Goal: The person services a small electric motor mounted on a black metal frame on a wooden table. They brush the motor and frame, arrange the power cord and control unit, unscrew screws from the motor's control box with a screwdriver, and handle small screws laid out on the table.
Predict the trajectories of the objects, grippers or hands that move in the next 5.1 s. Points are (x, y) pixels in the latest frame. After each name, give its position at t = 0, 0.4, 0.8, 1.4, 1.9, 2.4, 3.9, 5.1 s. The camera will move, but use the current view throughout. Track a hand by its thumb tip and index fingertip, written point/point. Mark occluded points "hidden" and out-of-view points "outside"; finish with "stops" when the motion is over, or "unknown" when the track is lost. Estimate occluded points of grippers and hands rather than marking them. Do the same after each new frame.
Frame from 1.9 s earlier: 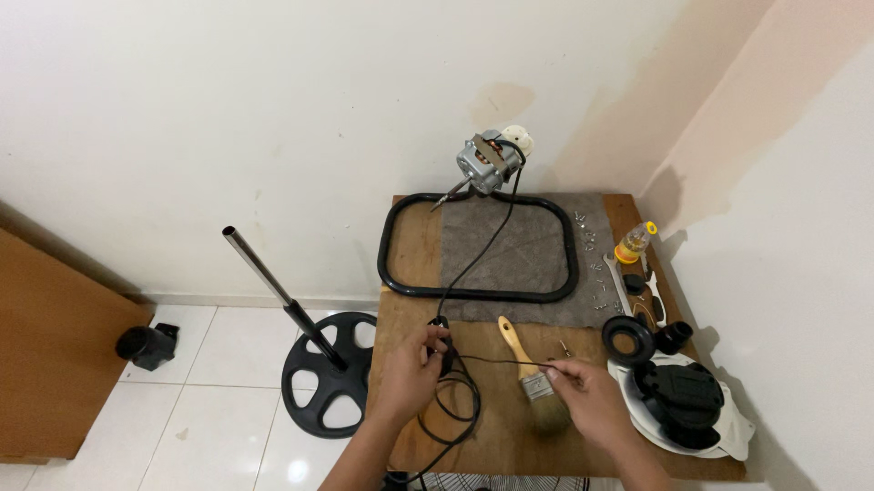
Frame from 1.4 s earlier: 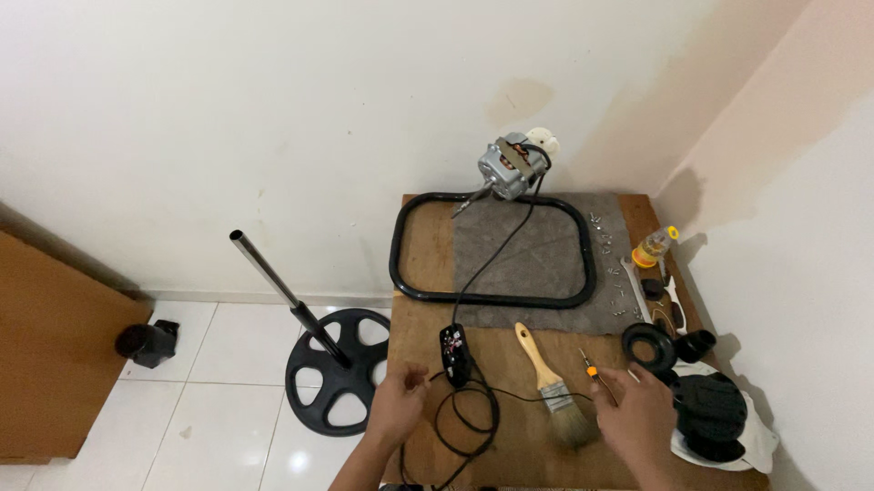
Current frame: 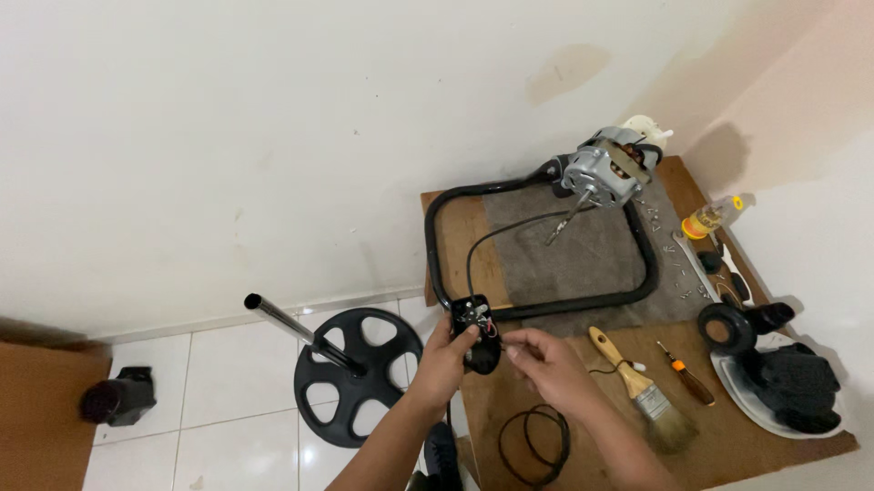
black control box with wiring: (475, 333) (479, 345) (482, 351) (507, 341) (538, 333) (519, 340) (474, 344) (485, 343)
black control box cover: (800, 378) (800, 378) (800, 378) (800, 378) (800, 378) (805, 360) (487, 344) (487, 338)
thin black wire with white connector: (553, 355) (558, 360) (572, 370) (588, 352) stops
left hand: (473, 327)/(475, 314) (471, 331)/(482, 322) (471, 340)/(481, 329) (499, 329)/(503, 321) (531, 323)/(526, 319) (506, 329)/(514, 323) (448, 317)/(484, 321) (480, 332)/(487, 313)
right hand: (511, 350)/(504, 344) (526, 359)/(525, 359) (542, 373)/(543, 369) (614, 382)/(616, 372) (719, 371)/(759, 361) (739, 355)/(827, 355) (484, 382)/(472, 303) (496, 365)/(507, 304)

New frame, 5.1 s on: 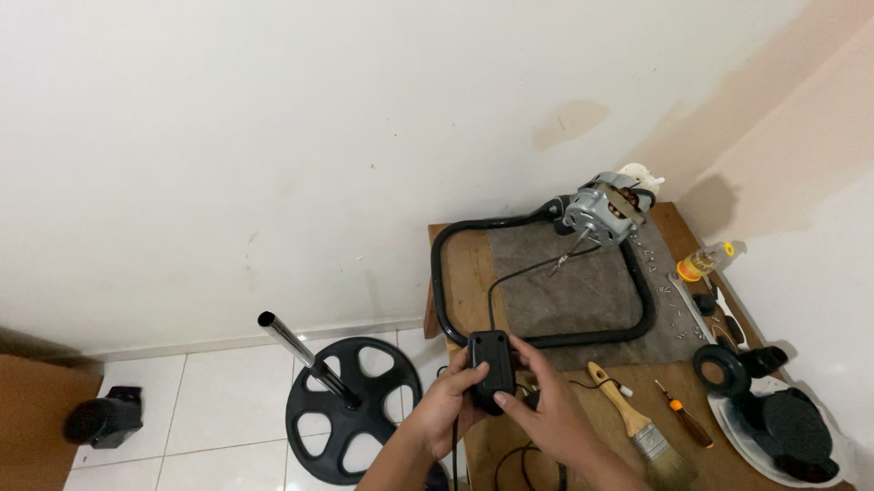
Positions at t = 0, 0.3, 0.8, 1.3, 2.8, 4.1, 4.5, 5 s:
black control box with wiring: (489, 372) (494, 371) (502, 375) (502, 375) (504, 384) (533, 383) (566, 357) (571, 343)
black control box cover: (492, 367) (497, 366) (504, 369) (505, 370) (506, 380) (537, 379) (572, 353) (583, 340)
left hand: (484, 362)/(491, 345) (499, 370)/(491, 341) (505, 369)/(498, 345) (497, 367)/(501, 349) (496, 372)/(491, 367) (516, 357)/(505, 353) (558, 331)/(539, 323) (568, 321)/(546, 313)
right hand: (498, 396)/(511, 336) (504, 399)/(522, 340) (511, 395)/(528, 341) (508, 397)/(525, 337) (533, 382)/(525, 373) (580, 391)/(579, 384) (675, 412)/(673, 405) (705, 388)/(705, 377)

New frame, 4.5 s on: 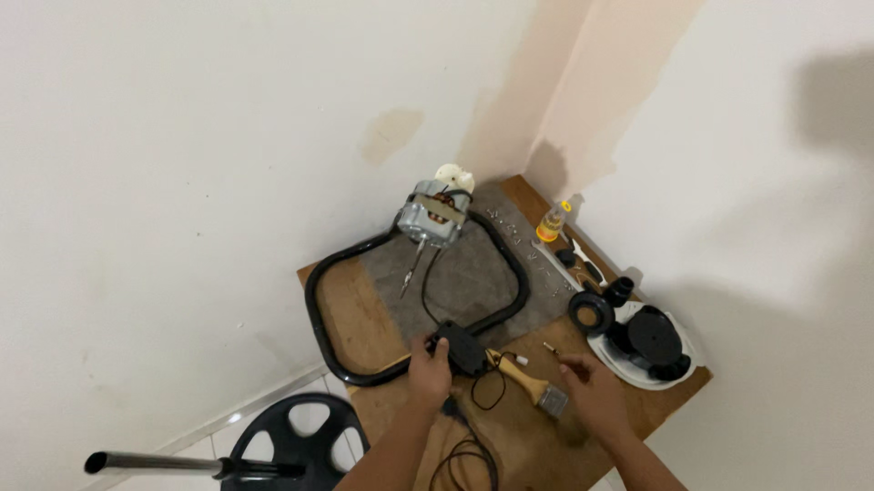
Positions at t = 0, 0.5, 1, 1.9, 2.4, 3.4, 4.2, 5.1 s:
black control box with wiring: (460, 352) (462, 336) (447, 337) (438, 345) (436, 345) (441, 328) (439, 330) (447, 331)
black control box cover: (462, 348) (465, 332) (447, 333) (440, 341) (437, 341) (442, 324) (440, 326) (448, 326)
left hand: (445, 331)/(429, 328) (451, 318)/(433, 317) (434, 320)/(418, 321) (423, 334)/(411, 339) (420, 332)/(406, 339) (422, 317)/(415, 326) (422, 318)/(415, 326) (429, 319)/(420, 325)
right hand: (562, 364)/(561, 358) (580, 333)/(578, 323) (565, 278)/(561, 267) (517, 289)/(503, 274) (523, 305)/(511, 287) (539, 276)/(527, 260) (561, 293)/(554, 293) (522, 263)/(513, 256)

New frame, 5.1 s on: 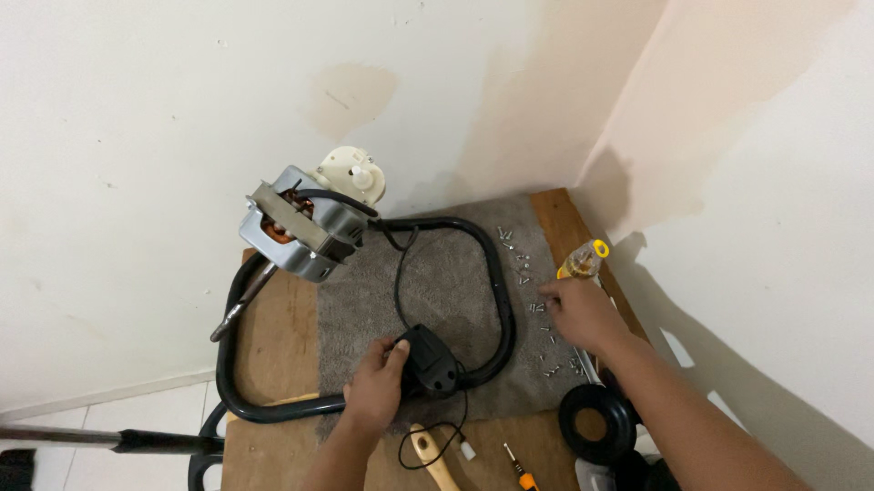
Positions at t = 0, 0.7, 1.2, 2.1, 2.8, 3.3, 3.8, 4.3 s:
bunch of small silver screws: (535, 308) (534, 313) (534, 308) (570, 302) (538, 321) (550, 305) (531, 317) (505, 358)
right hand: (550, 303)/(543, 290) (537, 322)/(533, 311) (540, 311)/(533, 300) (581, 275)/(564, 278) (534, 321)/(540, 314) (545, 308)/(549, 307) (529, 315)/(539, 314) (536, 340)/(502, 327)

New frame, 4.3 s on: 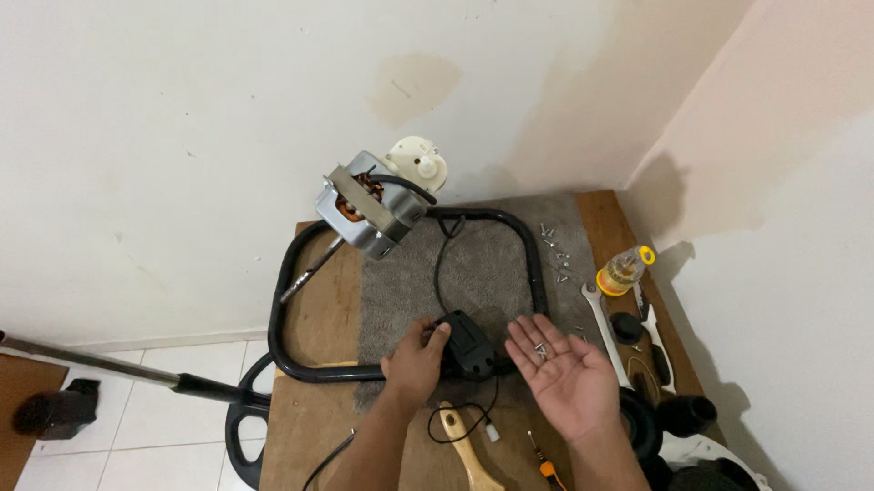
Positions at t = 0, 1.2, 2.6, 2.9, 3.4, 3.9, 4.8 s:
black control box with wiring: (466, 346) (378, 354) (372, 478) (371, 480) (372, 477) (365, 471) (374, 469)
black control box cover: (467, 342) (378, 348) (374, 475) (374, 476) (374, 474) (367, 467) (380, 463)
bunch of small silver screws: (542, 352) (532, 370) outside outside stops
left hand: (445, 327)/(434, 325) (336, 356)/(349, 345) (363, 468)/(361, 431) (362, 469)/(363, 432) (363, 468)/(361, 428) (356, 460)/(350, 422) (366, 469)/(362, 419)
right hand: (571, 339)/(538, 323) (535, 355)/(517, 334) (471, 418)/(470, 401) (486, 426)/(482, 409) (542, 459)/(542, 445) (454, 482)/(466, 453) outside/(389, 440)

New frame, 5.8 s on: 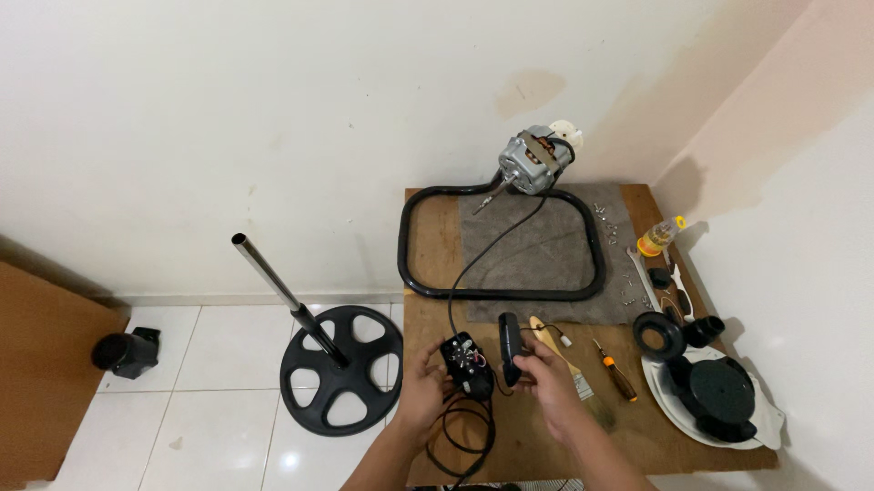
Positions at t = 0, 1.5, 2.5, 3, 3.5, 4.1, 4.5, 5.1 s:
black control box with wiring: (467, 366) (462, 366) (463, 364) (466, 361) (467, 361) (467, 360) (467, 359) (449, 362)
black control box cover: (511, 348) (498, 351) (500, 351) (497, 354) (473, 355) (471, 356) (471, 355) (450, 357)
left hand: (443, 366)/(445, 339) (445, 361)/(443, 336) (446, 362)/(440, 336) (445, 358)/(444, 332) (445, 357)/(445, 331) (448, 355)/(444, 329) (453, 358)/(446, 329) (437, 357)/(428, 331)
right hand: (520, 357)/(513, 338) (507, 360)/(502, 341) (508, 360)/(502, 340) (506, 363)/(503, 343) (473, 385)/(485, 339) (467, 385)/(481, 337) (465, 384)/(479, 338) (498, 370)/(510, 347)

